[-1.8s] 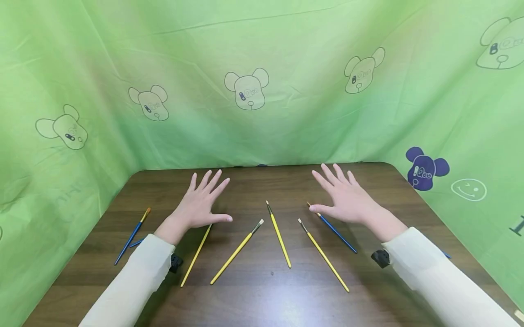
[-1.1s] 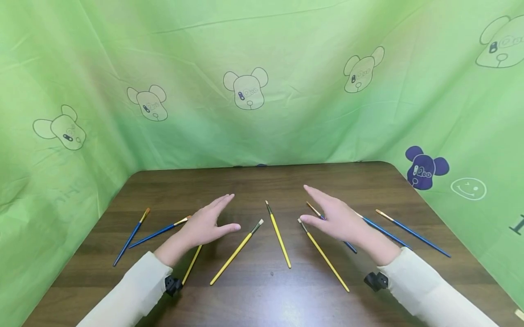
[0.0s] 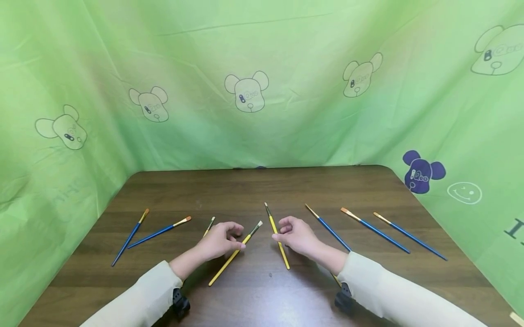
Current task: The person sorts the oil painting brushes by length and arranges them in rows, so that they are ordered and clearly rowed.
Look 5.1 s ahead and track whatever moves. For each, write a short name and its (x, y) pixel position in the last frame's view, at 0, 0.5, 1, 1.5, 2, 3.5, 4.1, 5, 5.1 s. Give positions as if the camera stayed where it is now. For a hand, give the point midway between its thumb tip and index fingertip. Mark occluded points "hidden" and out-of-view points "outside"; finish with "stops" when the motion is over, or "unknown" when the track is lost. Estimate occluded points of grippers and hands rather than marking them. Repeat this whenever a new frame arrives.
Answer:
yellow paintbrush: (236, 253) (236, 253) (234, 252) (235, 252) (236, 251) (241, 232) (248, 212) (250, 195) (250, 195)
yellow paintbrush: (277, 236) (278, 236) (277, 236) (278, 236) (279, 237) (279, 220) (275, 210) (271, 195) (271, 194)
left hand: (259, 239) (259, 245) (259, 245) (258, 244) (258, 243) (260, 223) (263, 206) (265, 192) (265, 192)
right hand: (290, 231) (287, 232) (286, 234) (289, 235) (291, 236) (291, 218) (287, 208) (285, 194) (285, 194)

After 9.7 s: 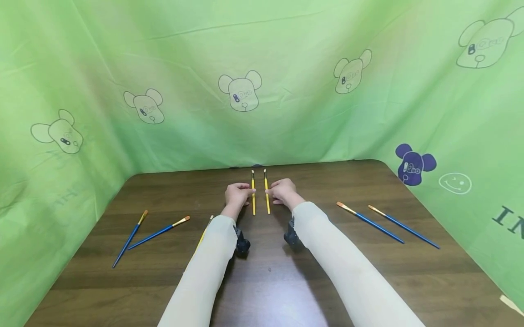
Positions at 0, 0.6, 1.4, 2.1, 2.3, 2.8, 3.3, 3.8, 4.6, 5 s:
left hand: (267, 188) (265, 186) (260, 194) (234, 210) (229, 215) (214, 229) (214, 237) (216, 237) stops
right hand: (282, 189) (287, 186) (295, 193) (308, 206) (312, 210) (322, 225) (324, 237) (323, 240) stops

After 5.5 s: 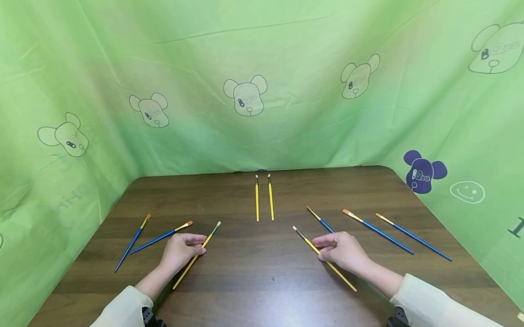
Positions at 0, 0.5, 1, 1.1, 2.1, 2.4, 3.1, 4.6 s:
thin yellow paintbrush: (196, 255) (196, 255) (196, 255) (197, 254) (211, 245) (218, 241) (226, 223) (239, 200)
thin yellow paintbrush: (325, 259) (325, 259) (326, 257) (326, 256) (316, 238) (313, 231) (300, 214) (287, 197)
left hand: (220, 245) (219, 245) (219, 244) (219, 244) (230, 232) (234, 229) (241, 211) (254, 197)
right hand: (329, 251) (329, 251) (331, 248) (331, 247) (322, 231) (321, 223) (311, 206) (299, 192)

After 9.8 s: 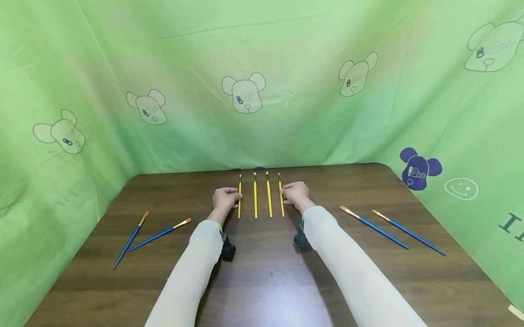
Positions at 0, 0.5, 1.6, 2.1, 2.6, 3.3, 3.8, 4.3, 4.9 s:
left hand: (254, 193) (253, 191) (240, 197) (221, 205) (201, 218) (182, 227) (177, 231) stops
right hand: (294, 190) (297, 189) (313, 188) (327, 194) (337, 203) (345, 215) (345, 220) (341, 223) (337, 224)

